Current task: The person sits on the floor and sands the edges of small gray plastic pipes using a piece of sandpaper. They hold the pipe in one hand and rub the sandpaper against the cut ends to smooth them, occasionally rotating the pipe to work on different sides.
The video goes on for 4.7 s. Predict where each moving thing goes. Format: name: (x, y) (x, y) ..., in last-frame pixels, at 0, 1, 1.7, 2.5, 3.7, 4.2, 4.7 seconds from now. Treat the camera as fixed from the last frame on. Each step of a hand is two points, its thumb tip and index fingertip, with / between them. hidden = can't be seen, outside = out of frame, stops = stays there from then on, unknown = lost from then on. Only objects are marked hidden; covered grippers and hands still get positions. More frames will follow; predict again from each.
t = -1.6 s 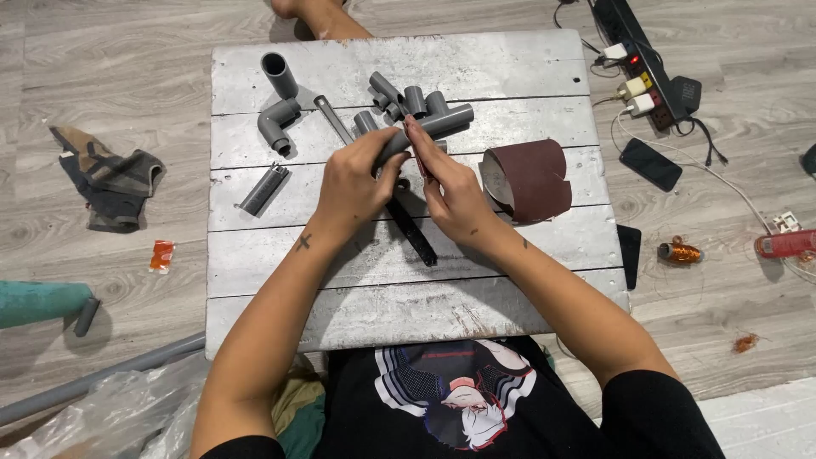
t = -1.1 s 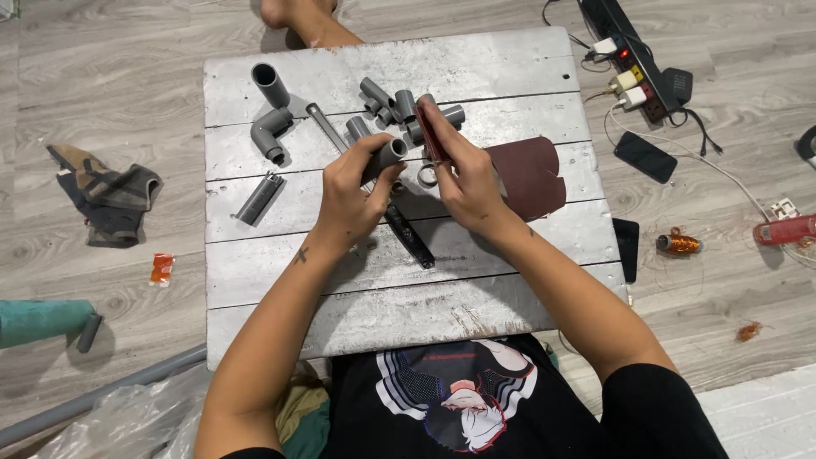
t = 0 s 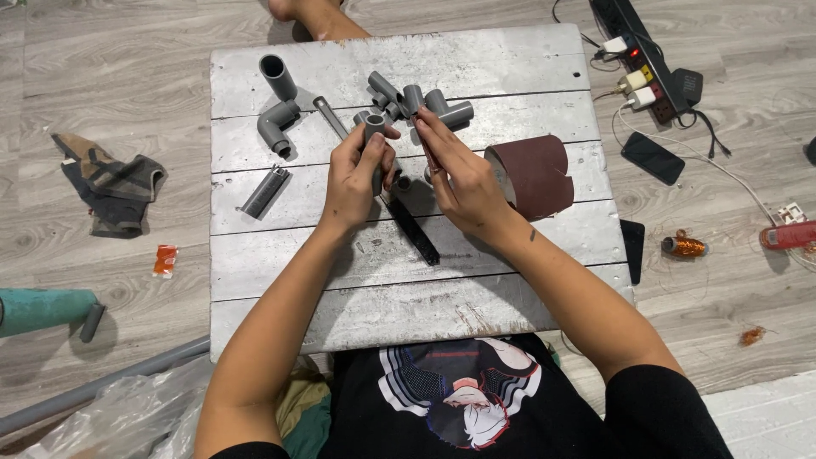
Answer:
short gray plastic pipe: (375, 143) (389, 153) (393, 166) (387, 160) (386, 162) (396, 177) (396, 174)
small folded piece of sandpaper: (425, 142) (420, 151) (419, 153) (410, 154) (413, 157) stops
left hand: (377, 134)/(398, 138) (402, 147)/(412, 154) (413, 158)/(420, 162) (400, 146)/(406, 149) (402, 159)/(396, 122) (414, 173)/(407, 122) (412, 171)/(406, 131)
right hand: (433, 157)/(415, 119) (425, 165)/(407, 130) (419, 171)/(408, 136) (424, 177)/(402, 136) (425, 174)/(406, 129) stops

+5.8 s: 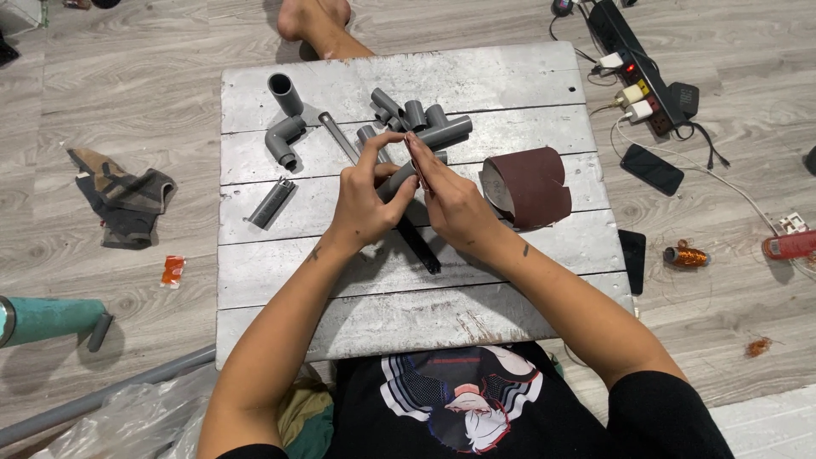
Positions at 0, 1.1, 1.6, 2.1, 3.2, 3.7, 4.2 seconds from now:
short gray plastic pipe: (395, 182) (405, 197) (416, 202) (396, 175) (410, 196) (395, 170) (399, 172)
small folded piece of sandpaper: (417, 166) (421, 170) (427, 170) (431, 160) (421, 165) (427, 153) (438, 152)
left hand: (411, 177)/(403, 139) (426, 197)/(415, 134) (434, 207)/(424, 139) (400, 173)/(389, 115) (424, 195)/(414, 126) (409, 171)/(391, 152) (406, 162)/(410, 166)
right hand: (429, 179)/(410, 140) (429, 176)/(412, 144) (423, 171)/(414, 143) (437, 165)/(419, 133) (411, 186)/(409, 146) (443, 160)/(410, 145) (443, 155)/(425, 135)

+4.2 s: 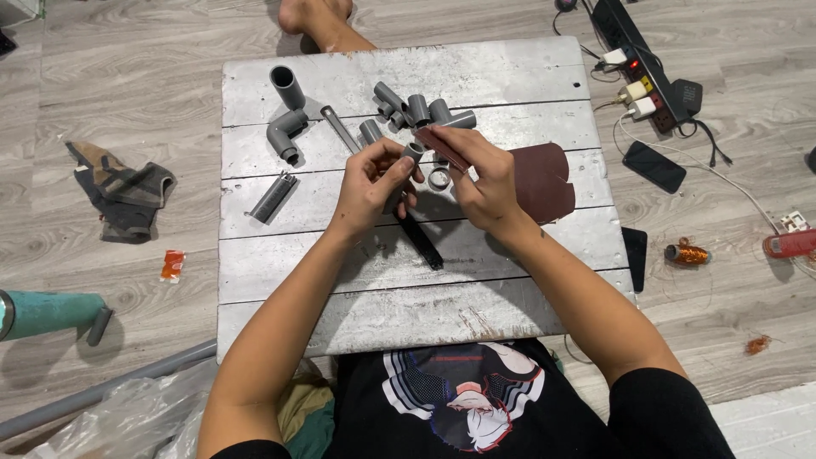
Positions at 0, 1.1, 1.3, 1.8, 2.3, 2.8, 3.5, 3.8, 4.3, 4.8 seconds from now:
small folded piece of sandpaper: (442, 148) (423, 151) (422, 153) (419, 156) (418, 156) (416, 153) (459, 142) (437, 174) (436, 183) (457, 148)
left hand: (409, 158)/(414, 162) (416, 161)/(414, 149) (420, 168)/(412, 154) (426, 183)/(416, 167) (413, 174)/(404, 158) (405, 174)/(399, 133) (417, 176)/(419, 157) (422, 177)/(429, 153) (423, 171)/(428, 155) (420, 170)/(426, 153)
right hand: (447, 152)/(430, 131) (431, 166)/(416, 133) (433, 170)/(417, 134) (437, 180)/(415, 138) (438, 182)/(413, 135) (432, 172)/(409, 133) (472, 141)/(464, 132) (451, 172)/(443, 161) (460, 180)/(482, 170) (482, 197)/(515, 178)

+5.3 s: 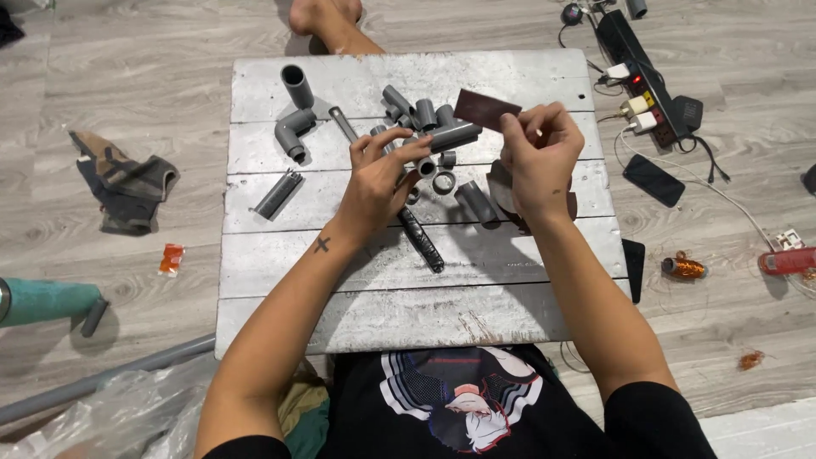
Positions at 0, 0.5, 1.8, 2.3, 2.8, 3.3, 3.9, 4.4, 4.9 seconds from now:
short gray plastic pipe: (417, 170) (414, 156) (407, 157) (417, 169) (402, 160) (390, 149) (389, 148) (393, 153) (407, 194)
small folded piece of sandpaper: (487, 110) (458, 137) (428, 142) (427, 144) (424, 139) (430, 133) (431, 151) (448, 135) (465, 150)
left hand: (429, 167)/(428, 151) (424, 162)/(424, 138) (419, 156)/(414, 139) (430, 168)/(427, 152) (414, 157)/(412, 146) (404, 145)/(393, 128) (411, 147)/(400, 134) (417, 154)/(406, 140) (437, 206)/(429, 177)
right hand: (505, 114)/(525, 134) (459, 146)/(449, 112) (436, 165)/(428, 131) (447, 170)/(424, 132) (447, 166)/(423, 133) (459, 151)/(438, 128) (459, 148)/(436, 130) (461, 147)/(453, 115) (461, 148)/(452, 118)

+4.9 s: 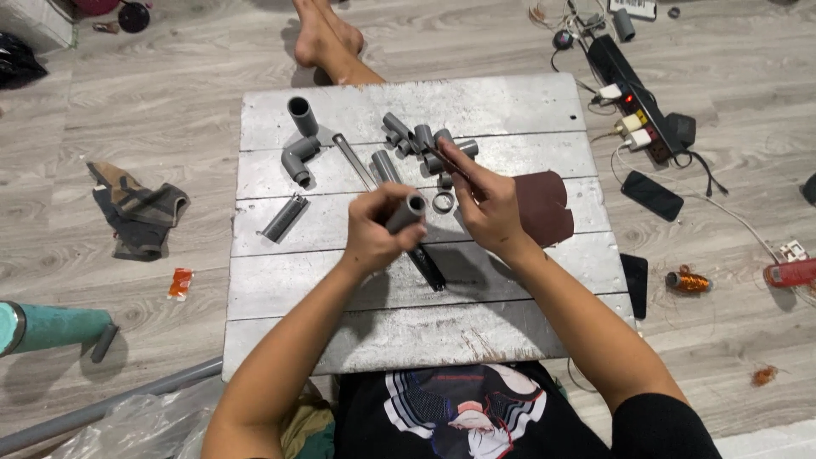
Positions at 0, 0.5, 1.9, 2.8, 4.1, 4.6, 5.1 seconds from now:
short gray plastic pipe: (404, 214) (410, 188) (417, 214) (410, 180) (397, 178) (411, 190) (401, 186)
small folded piece of sandpaper: (458, 172) (454, 173) (427, 188) (433, 167) (418, 167) (419, 154) (414, 159)
left hand: (432, 226)/(424, 198) (407, 182)/(429, 182) (424, 202)/(428, 218) (424, 185)/(422, 165) (415, 179)/(413, 166) (427, 191)/(425, 180) (418, 188)/(416, 180)
right hand: (454, 171)/(445, 143) (453, 172)/(441, 146) (449, 200)/(423, 184) (446, 181)/(428, 152) (435, 188)/(417, 157) (441, 178)/(420, 148) (432, 184)/(414, 155)

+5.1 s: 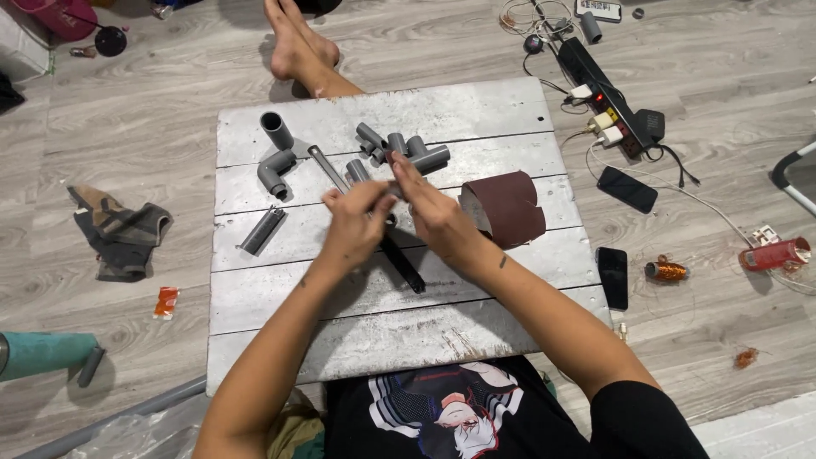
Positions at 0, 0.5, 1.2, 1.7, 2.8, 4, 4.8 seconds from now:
short gray plastic pipe: (384, 194) (377, 188) (391, 185) (403, 240) (387, 198) (385, 198) (396, 206)
small folded piece of sandpaper: (394, 167) (421, 150) (416, 161) (423, 160) (408, 189) (400, 182) (402, 185)
left hand: (400, 195)/(398, 188) (380, 183)/(397, 182) (386, 181)/(409, 175) (408, 251)/(425, 228) (396, 198)/(403, 198) (396, 195)/(392, 182) (406, 211)/(401, 195)
right hand: (413, 191)/(393, 163) (445, 169)/(425, 138) (437, 178)/(412, 153) (442, 179)/(413, 159) (418, 188)/(400, 164) (415, 198)/(395, 167) (419, 202)/(395, 167)

